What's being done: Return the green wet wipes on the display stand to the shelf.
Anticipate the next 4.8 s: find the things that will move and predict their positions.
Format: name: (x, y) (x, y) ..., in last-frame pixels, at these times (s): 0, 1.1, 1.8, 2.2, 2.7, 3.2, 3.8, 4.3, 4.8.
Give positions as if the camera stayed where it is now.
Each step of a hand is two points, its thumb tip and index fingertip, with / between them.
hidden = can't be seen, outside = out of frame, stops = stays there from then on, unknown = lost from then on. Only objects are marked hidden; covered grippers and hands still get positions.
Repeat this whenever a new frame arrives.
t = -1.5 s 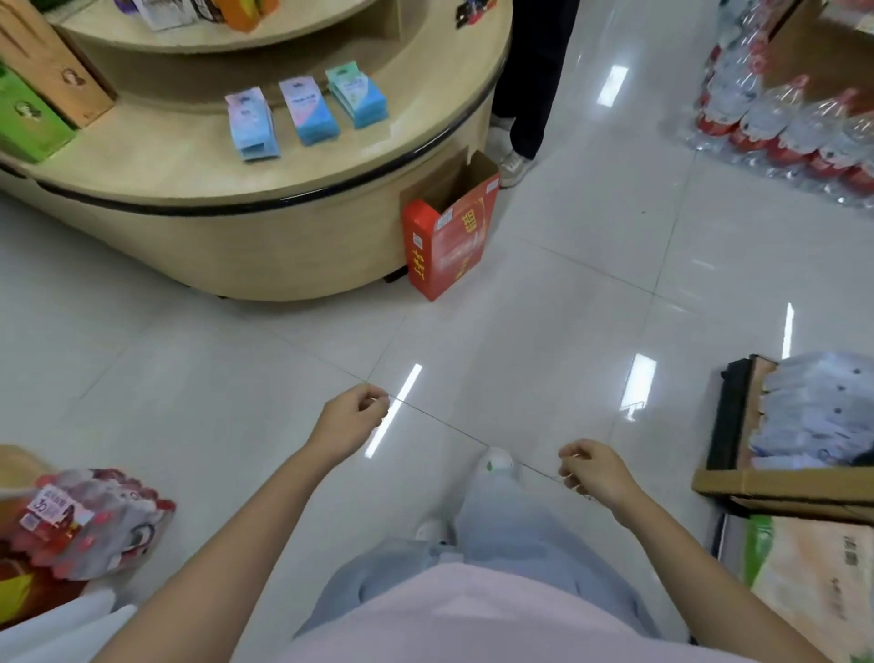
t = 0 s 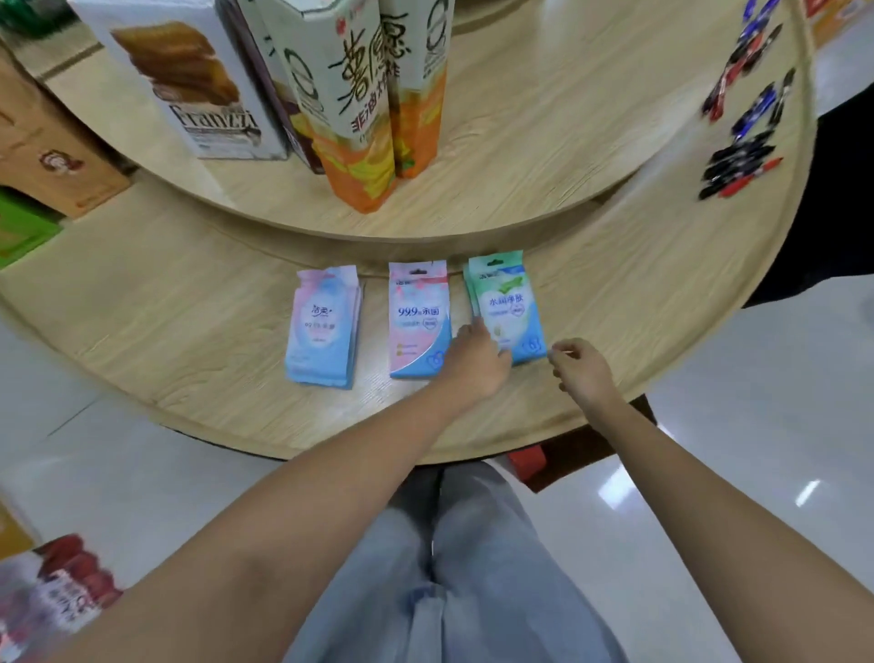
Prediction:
green wet wipes pack: (507, 306) (602, 319) outside outside hidden hidden hidden hidden hidden
green wet wipes pack: (472, 294) (587, 357) outside outside outside hidden hidden hidden hidden
left hand: (506, 346)/(477, 322) (537, 343)/(507, 323) outside/(650, 645) outside outside unknown
right hand: (548, 347)/(548, 344) (581, 353)/(565, 348) outside outside unknown

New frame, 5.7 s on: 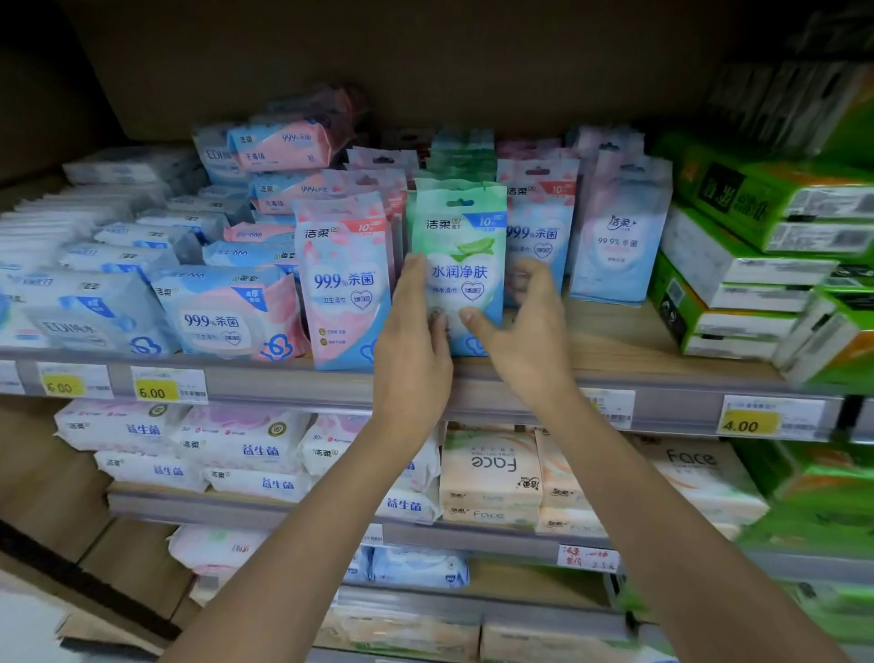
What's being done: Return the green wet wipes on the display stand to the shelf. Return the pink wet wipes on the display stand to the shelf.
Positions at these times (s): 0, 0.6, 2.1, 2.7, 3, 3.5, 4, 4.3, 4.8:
left hand: (431, 318)/(414, 256) (383, 572)/(391, 561) unknown
right hand: (458, 312)/(505, 271) (416, 546)/(414, 555) outside unknown

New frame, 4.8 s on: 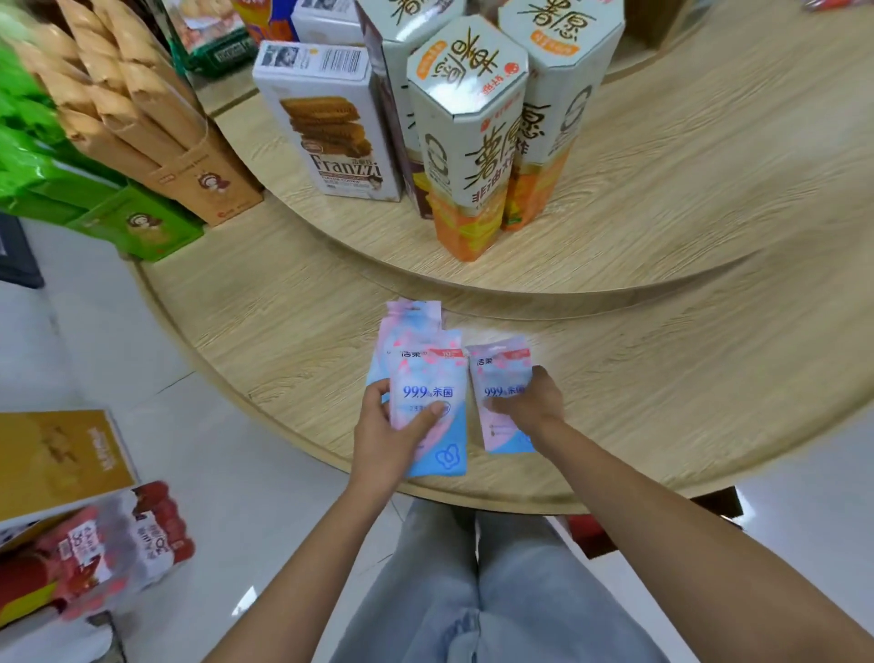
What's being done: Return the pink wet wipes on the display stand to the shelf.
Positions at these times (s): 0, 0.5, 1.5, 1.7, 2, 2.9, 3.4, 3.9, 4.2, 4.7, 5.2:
pink and blue 99.9% wipes pack: (429, 403) (510, 462) outside hidden hidden hidden hidden hidden hidden hidden hidden
pink and blue 99.9% wipes pack: (503, 396) (629, 559) outside hidden hidden hidden hidden hidden hidden hidden hidden
left hand: (440, 407)/(408, 390) (522, 487)/(516, 436) outside unknown
right hand: (480, 399)/(511, 386) (616, 558)/(648, 559) outside unknown

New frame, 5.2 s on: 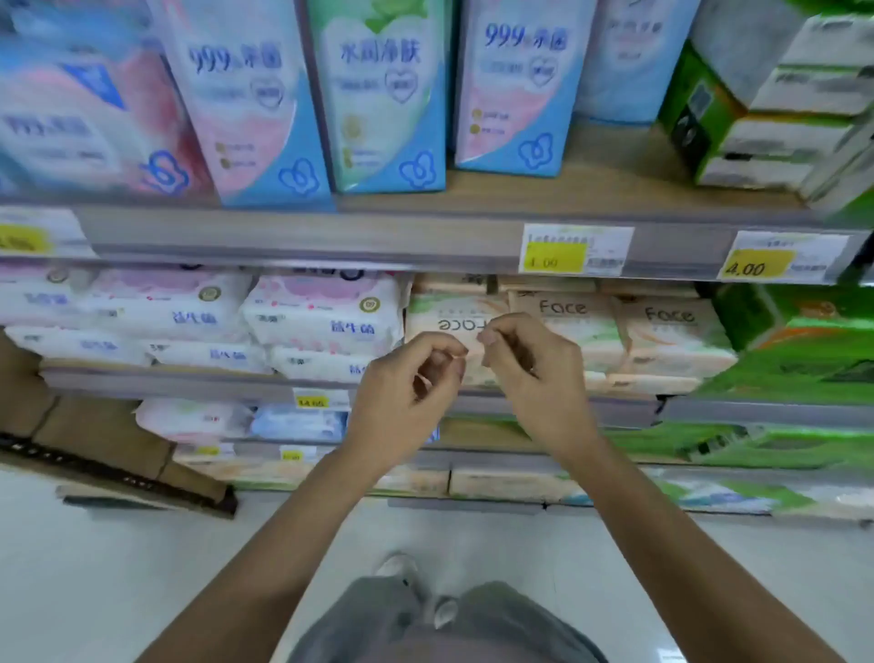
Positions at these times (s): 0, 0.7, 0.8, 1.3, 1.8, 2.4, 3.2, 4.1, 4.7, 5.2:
left hand: (461, 364)/(470, 359) outside outside outside unknown
right hand: (483, 336)/(475, 345) outside outside outside outside unknown

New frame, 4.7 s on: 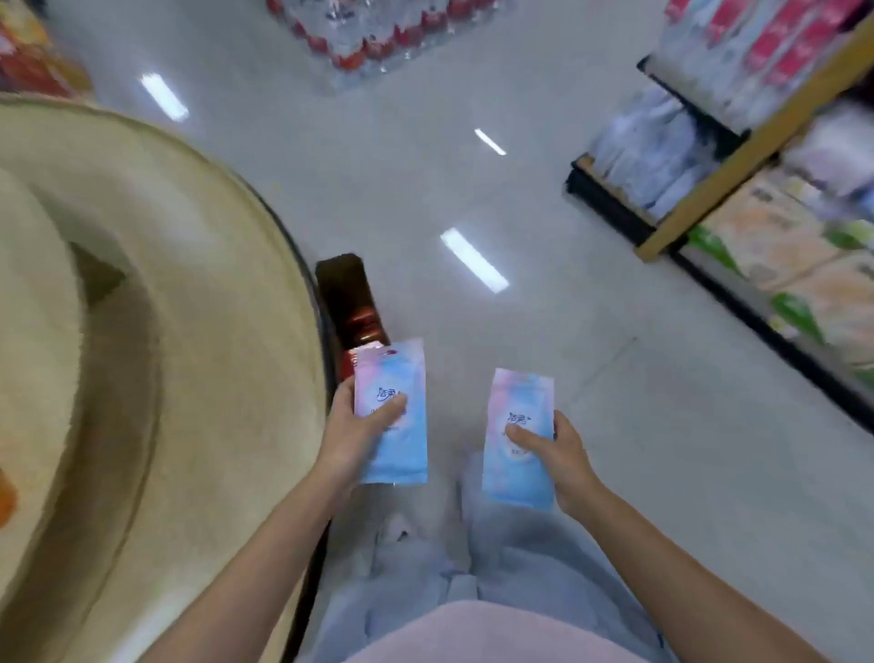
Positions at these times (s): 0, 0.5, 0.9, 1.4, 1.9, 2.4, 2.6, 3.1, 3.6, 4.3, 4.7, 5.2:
pastel pink and blue wipes pack: (391, 411) (751, 331) outside outside outside outside outside outside outside outside outside outside
pastel pink and blue wipes pack: (520, 437) outside outside outside outside outside outside hidden hidden hidden hidden hidden
left hand: (418, 395)/(399, 382) (800, 324)/(744, 315) outside outside outside outside outside outside outside outside outside outside
right hand: (511, 432)/(525, 422) (837, 388)/(845, 393) outside outside outside outside outside outside outside outside outside outside

